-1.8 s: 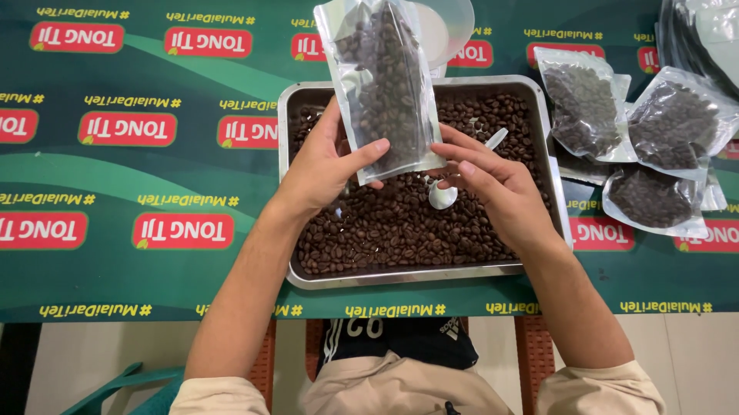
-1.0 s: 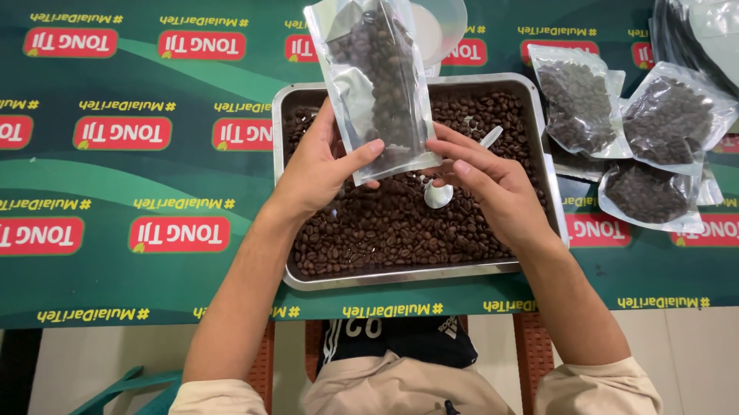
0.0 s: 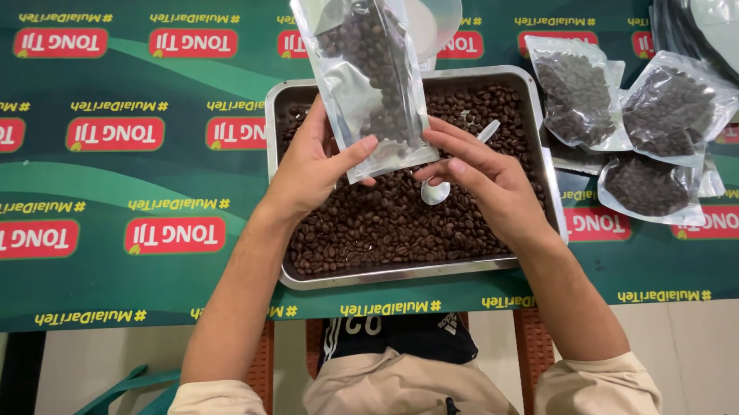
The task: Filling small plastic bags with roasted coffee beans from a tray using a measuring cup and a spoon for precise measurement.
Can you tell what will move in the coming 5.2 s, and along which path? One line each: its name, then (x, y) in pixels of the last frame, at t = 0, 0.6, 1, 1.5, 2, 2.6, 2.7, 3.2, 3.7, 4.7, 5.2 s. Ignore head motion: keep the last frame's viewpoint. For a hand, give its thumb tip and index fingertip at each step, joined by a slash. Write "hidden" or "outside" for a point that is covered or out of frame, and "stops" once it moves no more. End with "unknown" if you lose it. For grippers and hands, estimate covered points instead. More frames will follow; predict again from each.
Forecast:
clear and silver zip pouch: (365, 85) (366, 86) (370, 85) (374, 77) (375, 75) (380, 71) (384, 71) (392, 71) (403, 51) (395, 70) (420, 63)
left hand: (377, 140)/(361, 85) (376, 139)/(363, 88) (374, 138)/(360, 85) (369, 132)/(358, 88) (368, 130)/(360, 88) (369, 133)/(362, 91) (369, 135)/(364, 92) (375, 135)/(374, 109) (367, 122)/(374, 107) (364, 119)/(357, 98) (358, 119)/(352, 88)
right hand: (452, 165)/(427, 134) (455, 160)/(433, 130) (450, 160)/(431, 129) (457, 156)/(437, 126) (455, 156)/(437, 126) (456, 150)/(440, 125) (459, 147)/(444, 122) (454, 155)/(441, 133) outside/(429, 401) unknown

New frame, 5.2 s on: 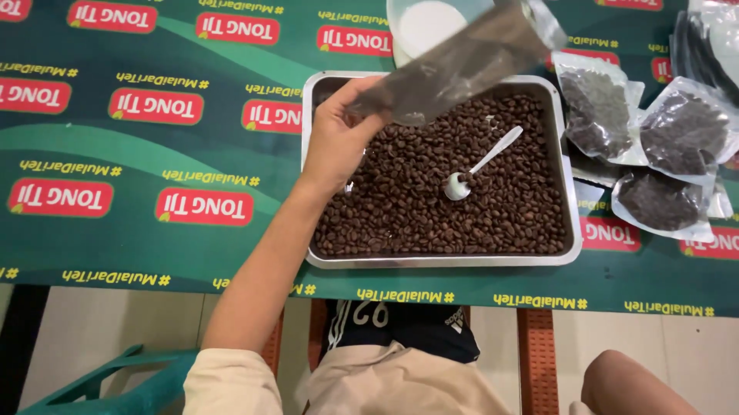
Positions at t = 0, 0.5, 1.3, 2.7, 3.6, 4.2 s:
clear and silver zip pouch: (460, 65) (458, 112) (456, 133) (457, 151) (455, 132) (472, 188)
left hand: (394, 112)/(393, 83) (389, 107)/(389, 84) (421, 147)/(404, 109) (391, 106)/(390, 132) (397, 118)/(394, 126) (406, 124)/(409, 137)

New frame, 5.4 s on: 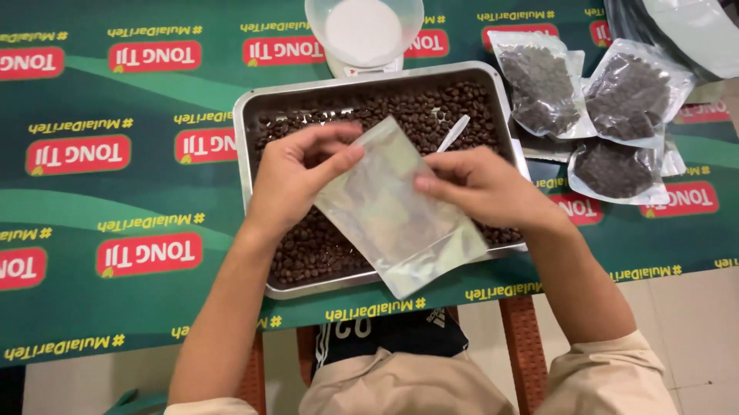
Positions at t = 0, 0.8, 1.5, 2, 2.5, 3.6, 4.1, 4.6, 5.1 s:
clear and silver zip pouch: (398, 207) (392, 189) (398, 193) (387, 206) (382, 209) (381, 167) (530, 204) (688, 233) (683, 188)
left hand: (359, 150)/(347, 115) (340, 134)/(350, 149) (353, 148)/(359, 140) (365, 162)/(362, 151) (374, 169)/(369, 158) (338, 136)/(347, 132) (516, 212)/(492, 152) (678, 236)/(670, 181) (719, 188)/outside
right hand: (421, 182)/(411, 183) (407, 131)/(405, 144) (415, 135)/(419, 151) (395, 152)/(400, 164) (379, 159)/(377, 159) (406, 133)/(406, 142) (579, 227)/(591, 200) outside outside

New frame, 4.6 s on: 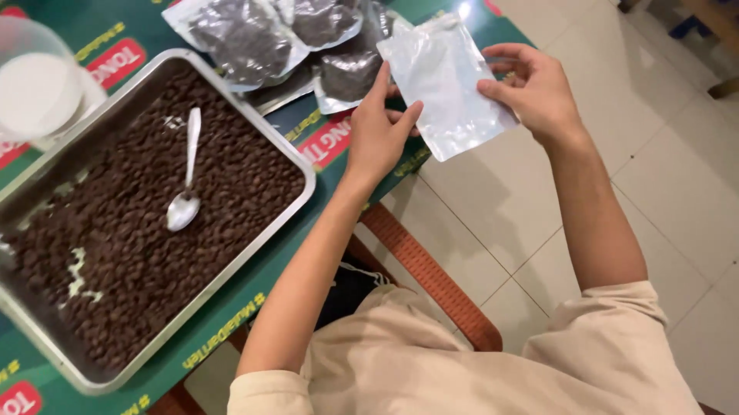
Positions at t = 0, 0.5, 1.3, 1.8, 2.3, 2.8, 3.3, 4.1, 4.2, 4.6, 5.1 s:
clear and silver zip pouch: (448, 86) (448, 40) (459, 32) stops
zip pouch of coffee beans: (320, 16) (320, 16) (359, 18) (270, 106) (76, 197) (61, 252) (59, 261) (49, 266) (51, 272) (44, 274) (54, 271)
left hand: (417, 105)/(386, 59) (417, 42)/(414, 8) (370, 52)/(344, 22) (200, 135)/(179, 78) (13, 215)/outside (2, 254)/(20, 262) (31, 256)/(52, 260) (55, 258)/(68, 284) (57, 258)/(66, 285) (47, 260)/(57, 292) (59, 257)/(59, 285)
right hand: (480, 85)/(483, 59) (483, 18)/(485, 5) (377, 3)/(371, 5) (314, 81)/(289, 52) (52, 118)/(64, 150) (82, 216)/(68, 201) (70, 245)/(60, 205) (60, 276)/(21, 226) (70, 275)/(29, 232) (79, 263)/(94, 267) (80, 251)/(106, 254)

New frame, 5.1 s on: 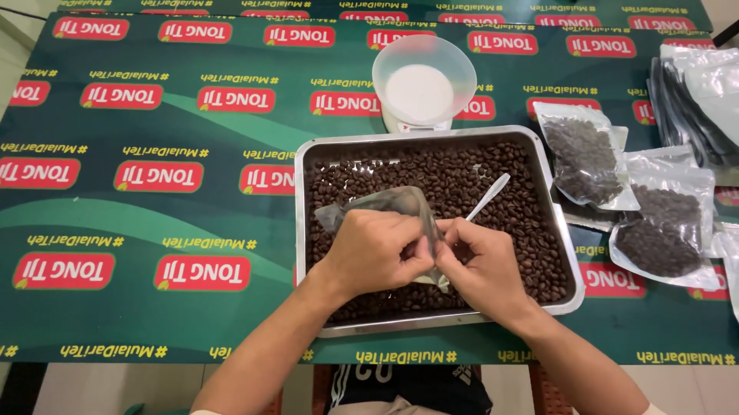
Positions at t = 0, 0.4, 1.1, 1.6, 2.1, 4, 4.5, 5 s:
zip pouch of coffee beans: (387, 231) (394, 227) (387, 232) (420, 219) (449, 180) (379, 161) (386, 158) (383, 165)
left hand: (423, 235)/(404, 252) (407, 233)/(388, 253) (426, 244)/(407, 257) (426, 237)/(393, 159) (391, 183)/(368, 139) (323, 136)/(356, 142) (360, 150)/(364, 141) (368, 153)/(364, 145)
right hand: (432, 239)/(446, 256) (461, 226)/(467, 241) (444, 249)/(424, 234) (442, 261)/(448, 191) (498, 198)/(509, 153) unknown

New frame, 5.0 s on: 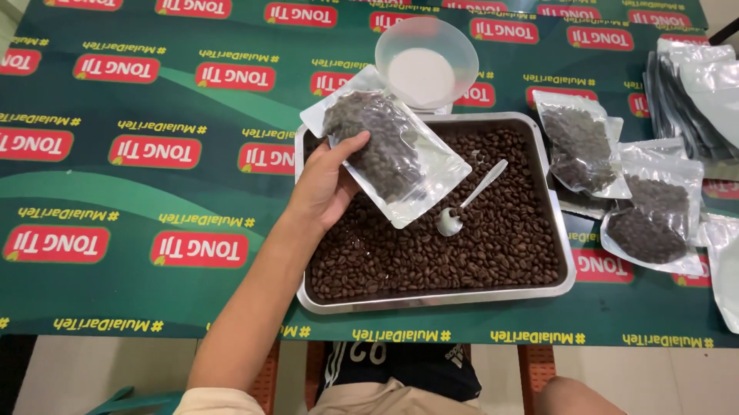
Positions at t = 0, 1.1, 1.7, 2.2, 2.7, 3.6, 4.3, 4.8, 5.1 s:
zip pouch of coffee beans: (385, 145) (406, 158) (404, 148) (403, 143) (396, 134) (393, 118) (393, 103) stops
left hand: (370, 132)/(365, 125) (390, 174)/(387, 134) (396, 178)/(378, 114) (388, 168)/(366, 119) (380, 162)/(353, 124) (381, 163)/(352, 103) (370, 155)/(339, 102) (377, 153)/(346, 93) (376, 156)/(345, 99)

